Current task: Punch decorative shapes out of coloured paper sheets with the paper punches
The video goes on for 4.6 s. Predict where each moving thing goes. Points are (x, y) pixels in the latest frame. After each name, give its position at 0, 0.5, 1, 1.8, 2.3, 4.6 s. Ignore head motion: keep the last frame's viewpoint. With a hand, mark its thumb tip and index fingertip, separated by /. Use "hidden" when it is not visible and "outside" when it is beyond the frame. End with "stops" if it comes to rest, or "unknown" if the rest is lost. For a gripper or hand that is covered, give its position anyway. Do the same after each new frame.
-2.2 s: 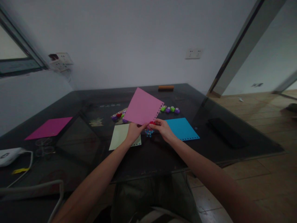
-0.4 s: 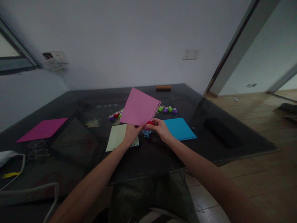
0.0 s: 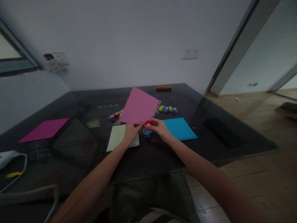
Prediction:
light pink paper sheet: (141, 107) (136, 105) (135, 104) (135, 104) (135, 104) (141, 108)
red paper punch: (149, 123) (148, 124) (152, 122) (149, 126) (149, 125) (164, 111)
right hand: (146, 126)/(146, 121) (148, 122)/(146, 123) (154, 116)/(149, 123) (149, 123)/(148, 128) (149, 122)/(148, 126) (163, 114)/(162, 111)

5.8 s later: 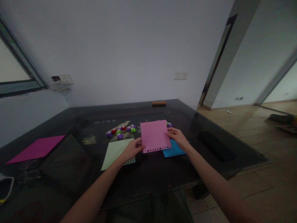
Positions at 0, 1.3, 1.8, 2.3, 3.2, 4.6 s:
light pink paper sheet: (155, 136) (171, 133) (174, 140) (174, 142) stops
left hand: (146, 146)/(149, 140) (155, 136)/(152, 130) (161, 146)/(164, 141) (164, 152)/(165, 144) (165, 152)/(165, 145) (167, 157)/(172, 152)
right hand: (166, 133)/(165, 130) (179, 132)/(178, 129) (181, 137)/(180, 133) (181, 138)/(179, 134) (181, 138)/(180, 134) (182, 135)/(181, 133)

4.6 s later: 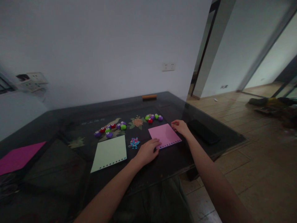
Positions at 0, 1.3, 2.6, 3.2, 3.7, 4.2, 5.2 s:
pale green paper sheet: (110, 152) (110, 152) (110, 151) (110, 150) (109, 142) (118, 127) (135, 123)
left hand: (158, 149)/(162, 144) (103, 142)/(106, 139) (108, 150)/(107, 139) (108, 150)/(106, 139) (100, 137)/(100, 135) (111, 132)/(112, 137) (126, 133)/(127, 137)
right hand: (172, 126)/(172, 124) (124, 131)/(123, 130) (123, 134)/(120, 133) (121, 137)/(119, 136) (121, 131)/(123, 130) (130, 123)/(130, 122) (141, 131)/(141, 128)

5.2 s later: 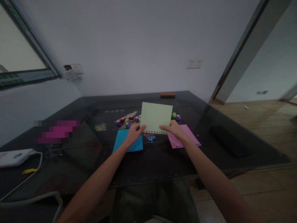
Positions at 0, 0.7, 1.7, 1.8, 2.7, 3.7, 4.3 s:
pale green paper sheet: (156, 118) (158, 117) (157, 117) (157, 117) (162, 113) stops
red paper punch: (122, 121) (122, 121) (120, 118) (117, 115) (145, 126) stops
left hand: (146, 125)/(145, 130) (119, 118)/(118, 115) (123, 119)/(121, 117) (122, 117)/(119, 114) (144, 126)/(145, 122) (147, 127)/(147, 124) (148, 127)/(147, 125)
right hand: (160, 127)/(159, 123) (161, 125)/(161, 122) (161, 126)/(160, 123) (161, 126)/(160, 123) (164, 122)/(164, 118) stops

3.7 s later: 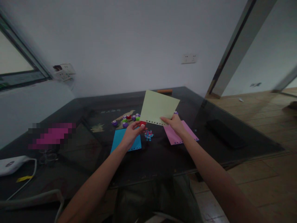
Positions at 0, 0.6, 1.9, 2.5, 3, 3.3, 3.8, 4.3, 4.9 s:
pale green paper sheet: (159, 108) (158, 109) (155, 113) stops
right hand: (161, 118)/(161, 114) (161, 119)/(160, 115) (160, 121)/(159, 121) stops

